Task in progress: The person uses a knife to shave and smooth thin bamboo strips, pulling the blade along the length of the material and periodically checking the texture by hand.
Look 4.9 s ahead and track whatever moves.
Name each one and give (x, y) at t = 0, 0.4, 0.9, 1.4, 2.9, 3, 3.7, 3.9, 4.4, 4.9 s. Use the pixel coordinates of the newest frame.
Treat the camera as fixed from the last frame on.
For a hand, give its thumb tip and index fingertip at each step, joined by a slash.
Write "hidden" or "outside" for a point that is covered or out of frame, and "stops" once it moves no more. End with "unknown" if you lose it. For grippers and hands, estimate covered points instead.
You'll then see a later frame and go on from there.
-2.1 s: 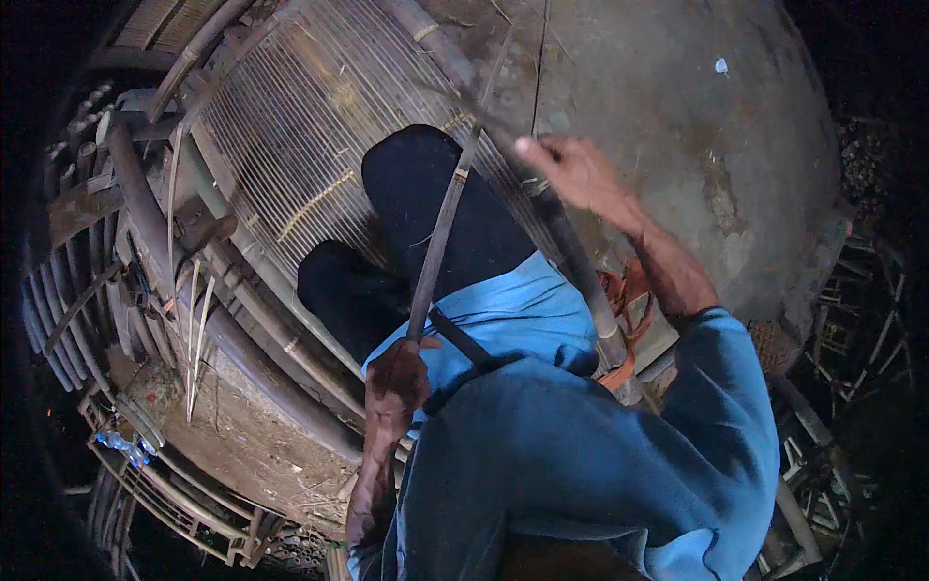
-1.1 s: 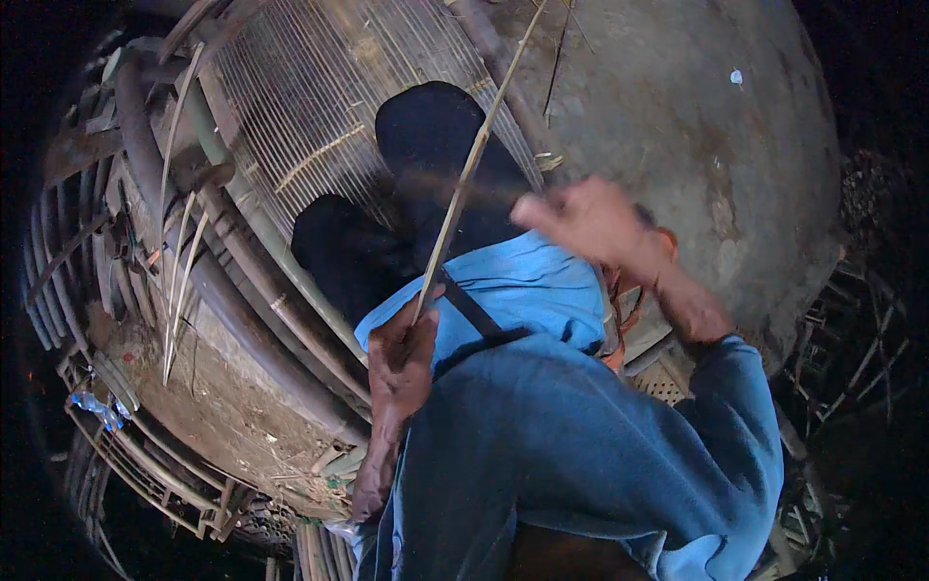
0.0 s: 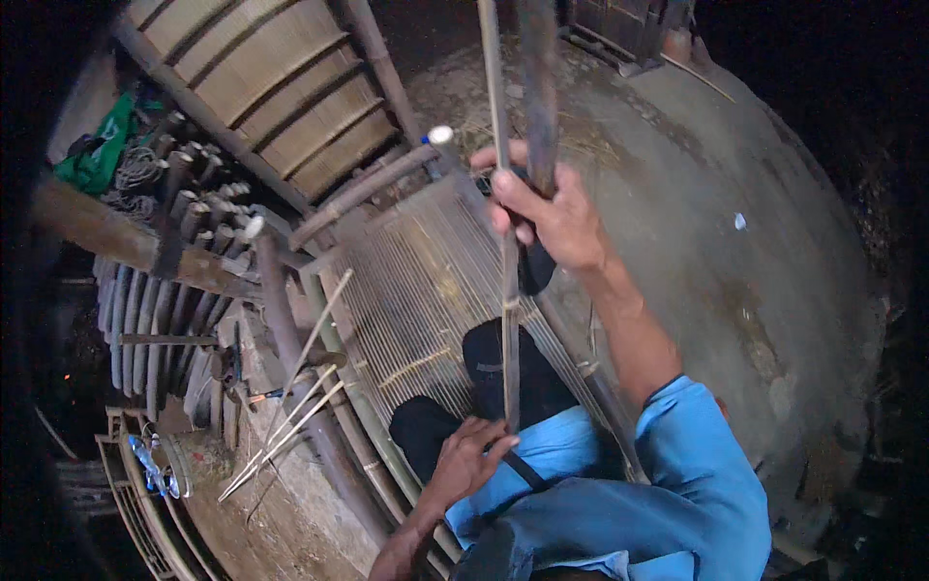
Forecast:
large knife with black handle: (540, 131) (414, 210) (475, 358) (541, 243) (502, 236) (543, 178) (456, 225) (427, 299) (401, 319) (461, 279)
long flat bamboo strip: (509, 240) (264, 176) (330, 453) (500, 330) (490, 342) (498, 338) (281, 553) (251, 578) (304, 528) (391, 453)
left hand: (507, 441)/(507, 424) (231, 367)/(150, 351) (345, 461)/(335, 445) (441, 554)/(441, 551) (482, 441)/(478, 413) (471, 509)/(470, 487) unknown
right hand: (493, 180)/(479, 169) (504, 242)/(488, 225) (533, 326)/(495, 317) (524, 259)/(512, 264) (489, 272)/(499, 279) (514, 206)/(523, 223) (441, 270)/(455, 280) (421, 329)/(436, 351) (392, 355)/(393, 359) (415, 319)/(420, 294)

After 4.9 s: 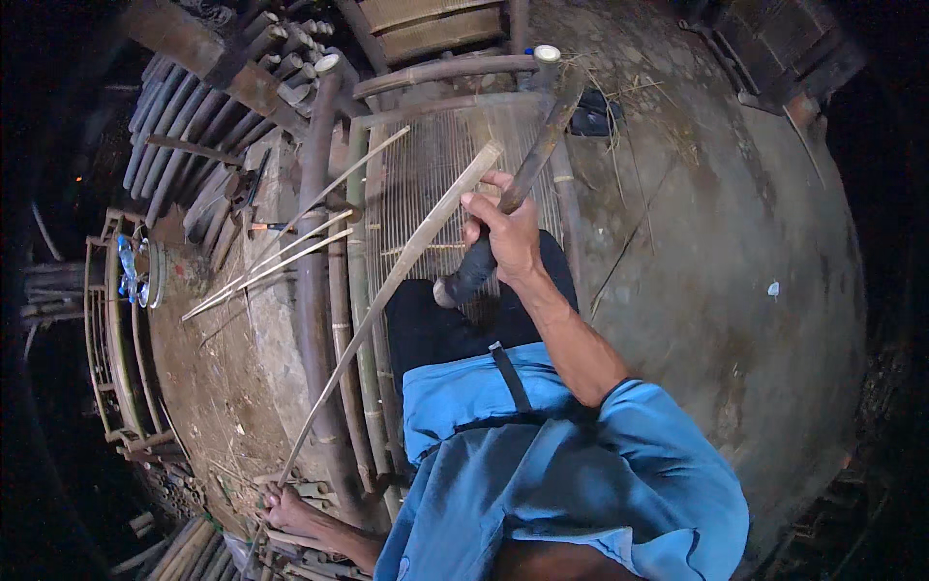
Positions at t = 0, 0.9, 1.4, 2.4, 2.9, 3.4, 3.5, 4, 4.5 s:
large knife with black handle: (523, 182) (487, 234) (465, 255) (543, 247) (568, 247) (669, 213) (658, 221) (612, 236) (605, 259)
long flat bamboo strip: (370, 317) (415, 339) (417, 329) (533, 279) (542, 301) (500, 331) (492, 332) (453, 319) (303, 420)
left hand: (253, 501)/(256, 492) (355, 471)/(356, 466) (351, 416)/(345, 400) (519, 307)/(534, 301) (523, 333)/(536, 326) (473, 371)/(486, 355) (469, 369)/(483, 355) (439, 347)/(438, 319) (326, 396)/(319, 380)
right hand: (463, 196)/(475, 177) (471, 231)/(474, 235) (432, 286)/(439, 280) (553, 277)/(590, 271) (586, 272)/(619, 269) (669, 217)/(654, 250) (654, 218)/(642, 253) (597, 261)/(605, 252) (594, 301)/(599, 280)

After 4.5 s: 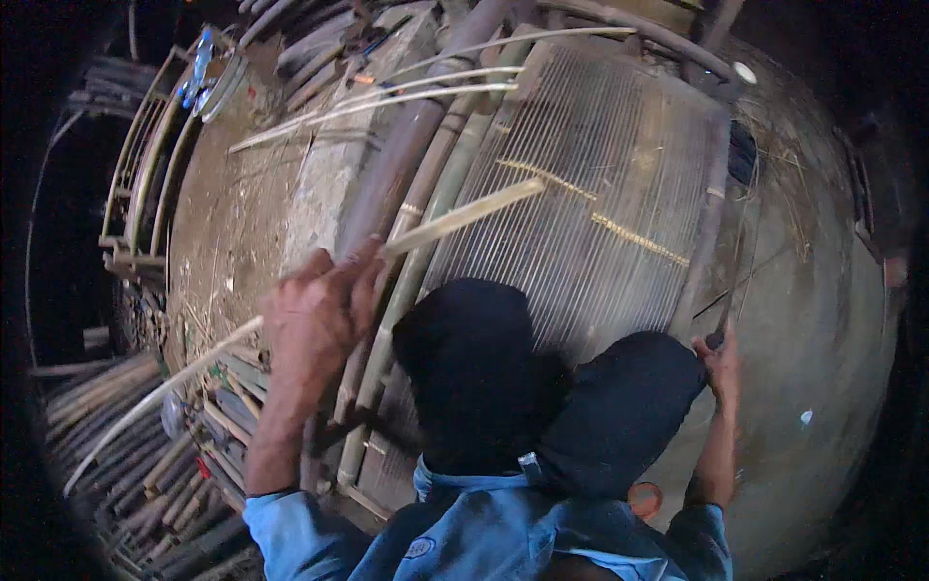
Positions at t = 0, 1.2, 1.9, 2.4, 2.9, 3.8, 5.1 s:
large knife with black handle: (730, 298) (375, 268) (346, 347) (307, 342) (319, 340) (310, 343) (303, 277)
long flat bamboo strip: (312, 295) (259, 454) (247, 443) (233, 420) (220, 399) (235, 392) (238, 353)
left hand: (367, 276)/(367, 249) (258, 482)/(240, 453) (253, 470)/(233, 431) (236, 446)/(219, 408) (222, 442)/(211, 394) (226, 444)/(223, 396) (219, 416)/(211, 372)
right hand: (700, 334)/(711, 316) (374, 286)/(343, 247) (398, 362)/(379, 340) (354, 358)/(348, 331) (362, 356)/(361, 334) (347, 367)/(344, 342) (362, 303)/(370, 274)

